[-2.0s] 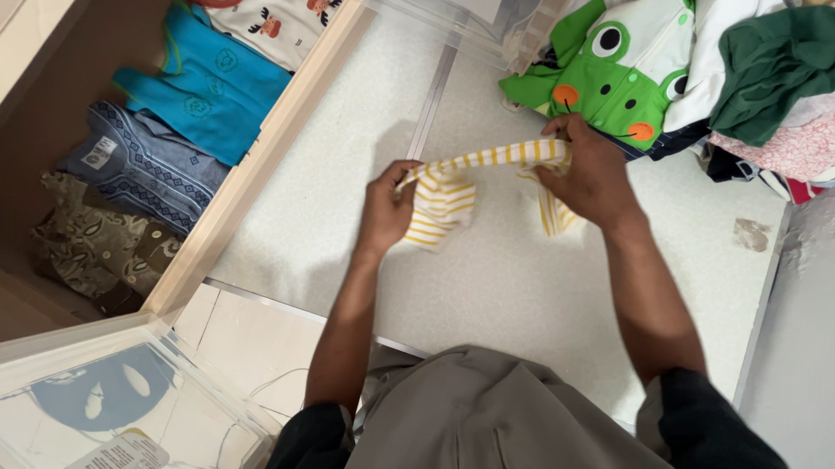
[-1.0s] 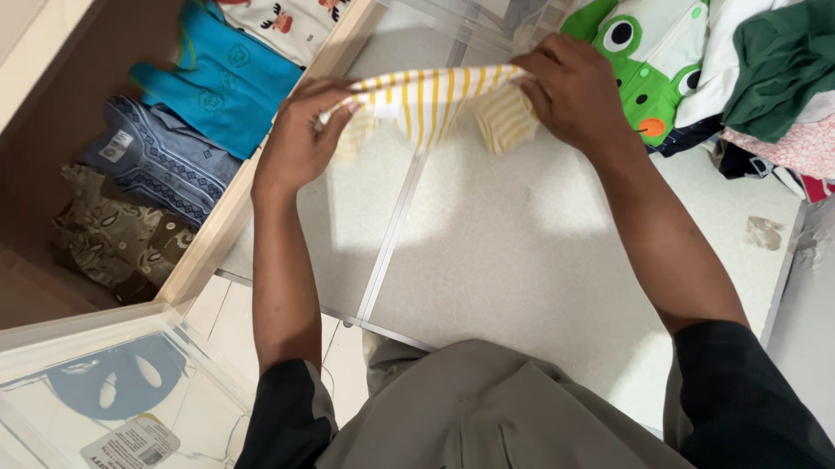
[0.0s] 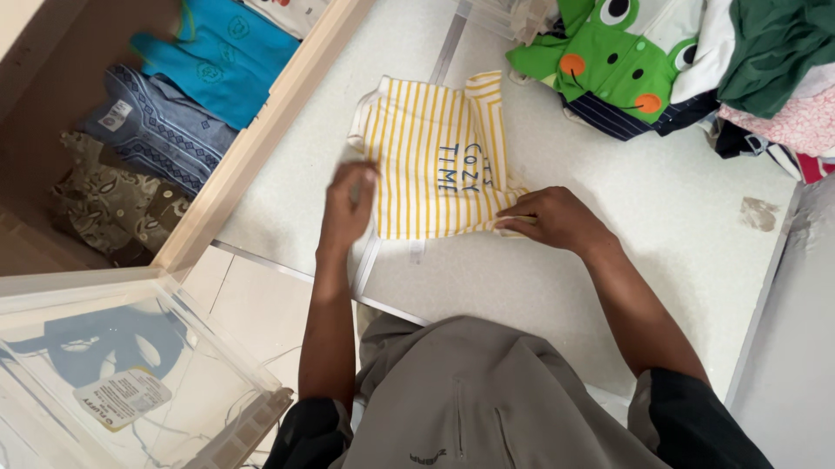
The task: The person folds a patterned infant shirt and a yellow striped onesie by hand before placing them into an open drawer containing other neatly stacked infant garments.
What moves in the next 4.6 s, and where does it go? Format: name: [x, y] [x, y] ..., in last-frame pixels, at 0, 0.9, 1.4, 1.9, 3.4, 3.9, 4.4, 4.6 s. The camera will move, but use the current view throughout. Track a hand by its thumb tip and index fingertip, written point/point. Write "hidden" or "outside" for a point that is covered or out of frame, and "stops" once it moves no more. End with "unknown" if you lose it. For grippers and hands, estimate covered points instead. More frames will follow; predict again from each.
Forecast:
yellow and white striped onesie: [433, 156] [444, 173] [421, 182] [424, 183] [432, 161] [416, 161] [408, 154] [410, 155]
left hand: [372, 178]/[379, 172] [357, 145]/[360, 144] [344, 173]/[309, 153] [432, 163]/[408, 131] [431, 153]/[393, 120] [397, 149]/[358, 116] [395, 131]/[357, 98] [394, 134]/[358, 101]
right hand: [502, 226]/[501, 218] [497, 227]/[503, 203] [494, 263]/[491, 232] [493, 248]/[492, 241] [480, 121]/[481, 88] [461, 126]/[472, 75] [446, 115]/[438, 73] [424, 148]/[424, 109]

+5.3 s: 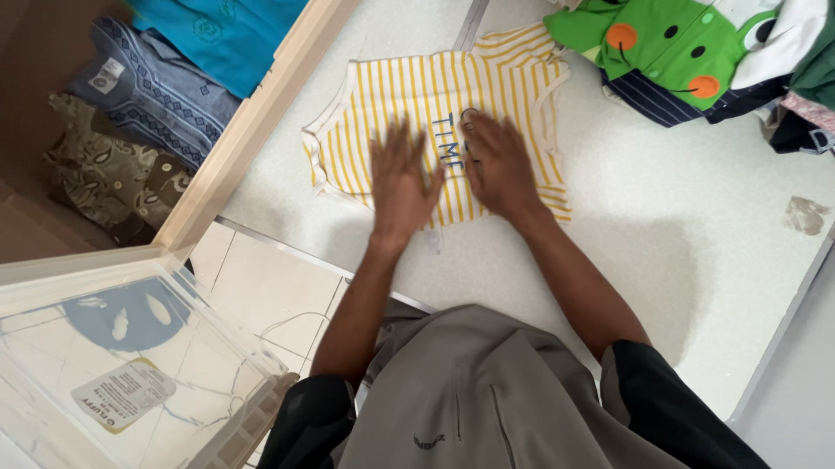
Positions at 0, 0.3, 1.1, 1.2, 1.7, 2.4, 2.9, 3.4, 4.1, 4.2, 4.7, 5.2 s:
yellow and white striped onesie: [436, 134] [438, 140] [450, 169] [452, 162] [455, 139] [505, 255] [498, 232] [485, 196] [468, 181] [466, 174] [456, 163] [457, 148]
left hand: [441, 165]/[420, 132] [452, 198]/[433, 154] [440, 263]/[426, 216] [441, 245]/[433, 209] [432, 197]/[418, 167] [471, 245]/[448, 219] [420, 218]/[422, 192] [415, 131]/[396, 102] [430, 171]/[407, 127] [415, 168]/[400, 130] [386, 161]/[379, 122] [445, 142]/[416, 103]
right hand: [470, 157]/[468, 124] [461, 192]/[456, 152] [515, 246]/[514, 216] [512, 231]/[510, 209] [512, 188]/[512, 160] [550, 234]/[557, 211] [561, 178]/[560, 163] [549, 98]/[560, 87] [497, 132]/[499, 95] [496, 124]/[500, 85] [503, 111]/[494, 77] [486, 108]/[486, 69]

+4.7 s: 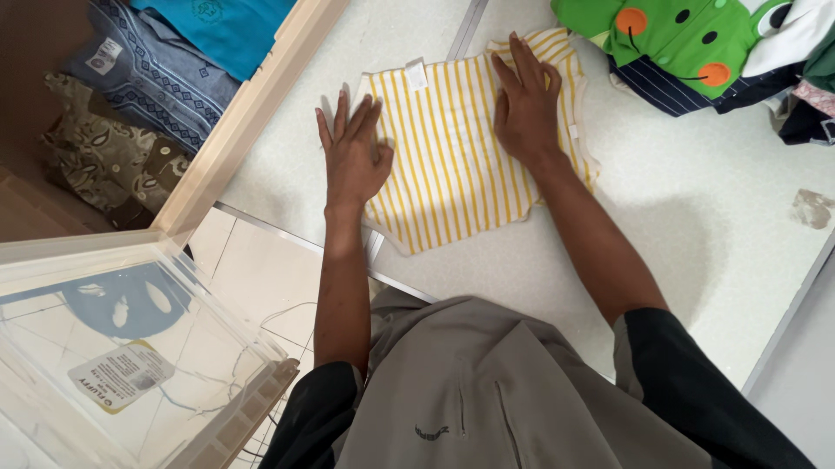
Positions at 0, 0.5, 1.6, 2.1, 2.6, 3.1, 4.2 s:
yellow and white striped onesie: [454, 149] [455, 133] [458, 121] [459, 117] [464, 122] [462, 125] [461, 142]
left hand: [383, 146]/[376, 105] [443, 127]/[413, 86] [515, 200]/[533, 161] [518, 171]/[516, 165] [528, 188]/[526, 167] [508, 203]/[516, 189] [446, 200]/[446, 178]
right hand: [503, 95]/[494, 60] [485, 92]/[485, 51] [538, 191]/[536, 177] [535, 173]/[535, 157] [569, 184]/[559, 176] [539, 181]/[535, 173] [503, 209]/[507, 160]

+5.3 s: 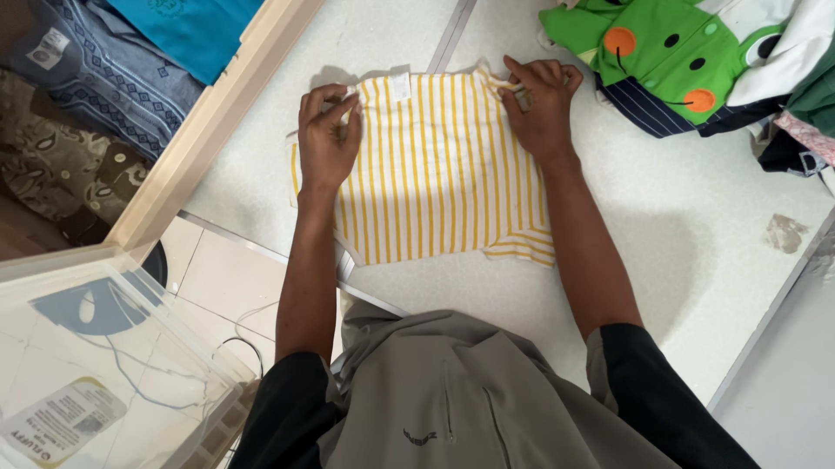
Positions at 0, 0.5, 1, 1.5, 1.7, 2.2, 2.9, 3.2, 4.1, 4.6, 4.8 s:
yellow and white striped onesie: [432, 167] [442, 193] [440, 194] [436, 189] [436, 188] [437, 187] [436, 187] [439, 185] [441, 167] stops
left hand: [358, 112]/[359, 96] [353, 149]/[358, 132] [360, 187]/[361, 175] [458, 177]/[457, 139] [468, 185]/[461, 140] [416, 186]/[400, 142] [414, 255]/[407, 223] [404, 255]/[400, 240] [383, 184]/[378, 166] [467, 207]/[464, 162] [453, 206]/[445, 159]
right hand: [504, 91]/[504, 62] [520, 139]/[519, 123] [527, 176]/[519, 164] [480, 170]/[470, 140] [469, 175]/[466, 137] [469, 177]/[468, 135] [515, 246]/[518, 223] [531, 250]/[527, 238] [538, 157]/[539, 148] [470, 184]/[475, 142] [471, 184]/[476, 141]

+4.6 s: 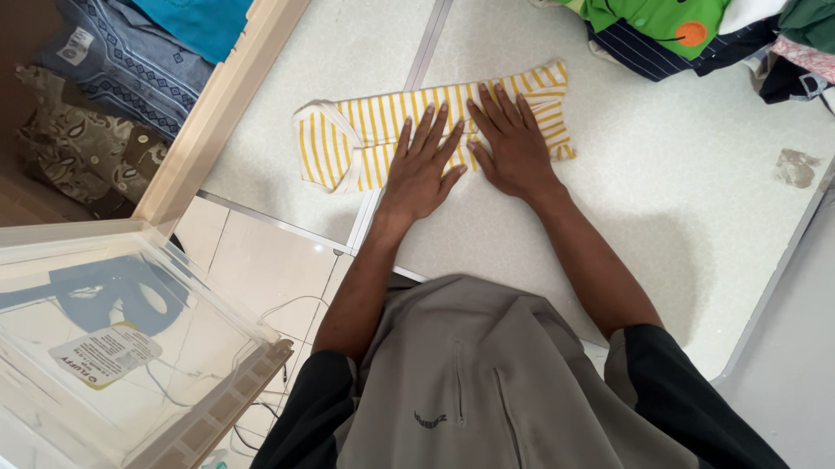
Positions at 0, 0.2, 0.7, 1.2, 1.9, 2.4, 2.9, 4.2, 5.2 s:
yellow and white striped onesie: [437, 132] [437, 131] [432, 133] [434, 136] [481, 131] [497, 122] [504, 119] [497, 109] [492, 127]
left hand: [466, 169]/[460, 123] [452, 170]/[440, 122] [364, 149]/[352, 124] [314, 152]/[304, 142] [476, 108]/[475, 90] [535, 98]/[538, 76] [500, 138]/[504, 105] [506, 158]/[489, 89] [438, 99]/[434, 91]
right hand: [468, 146]/[470, 102] [468, 146]/[471, 100] [469, 152]/[474, 103] [413, 198]/[400, 159] [506, 133]/[502, 102] [557, 112]/[556, 92] [573, 108]/[577, 80] [496, 133]/[508, 81] [531, 96]/[528, 85]

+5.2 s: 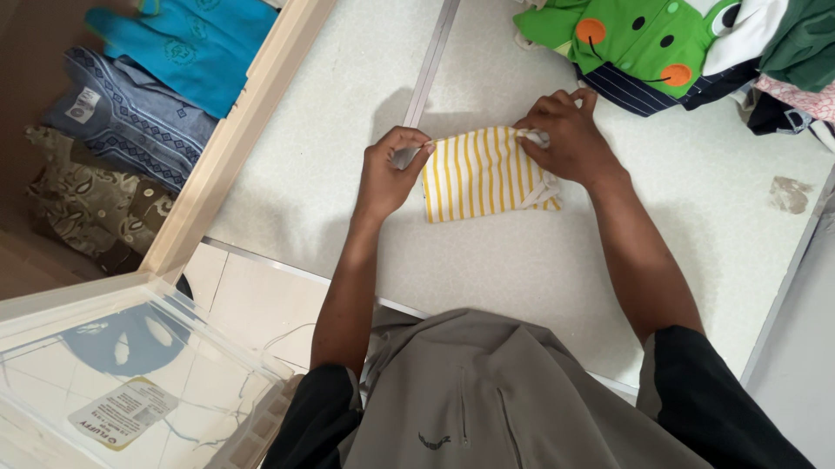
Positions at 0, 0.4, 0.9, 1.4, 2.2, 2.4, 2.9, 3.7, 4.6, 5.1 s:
yellow and white striped onesie: [485, 173] [491, 111] [526, 157] [529, 166] [520, 159] [512, 155] [447, 137] [153, 166] [121, 168] [128, 168]
left hand: [432, 150]/[428, 142] [450, 168]/[440, 150] [569, 230]/[561, 224] [529, 191]/[526, 186] [492, 176]/[496, 147] [484, 174]/[493, 146] [422, 142]/[424, 117] [132, 198]/[110, 179] [89, 191]/[60, 182] [102, 191]/[78, 184]
right hand: [522, 142]/[518, 131] [529, 94]/[531, 90] [574, 136]/[570, 133] [577, 162]/[575, 149] [544, 190]/[538, 152] [538, 184]/[525, 146] [471, 144]/[457, 118] [180, 143]/[141, 124] [134, 136]/[106, 120] [142, 132]/[110, 119]

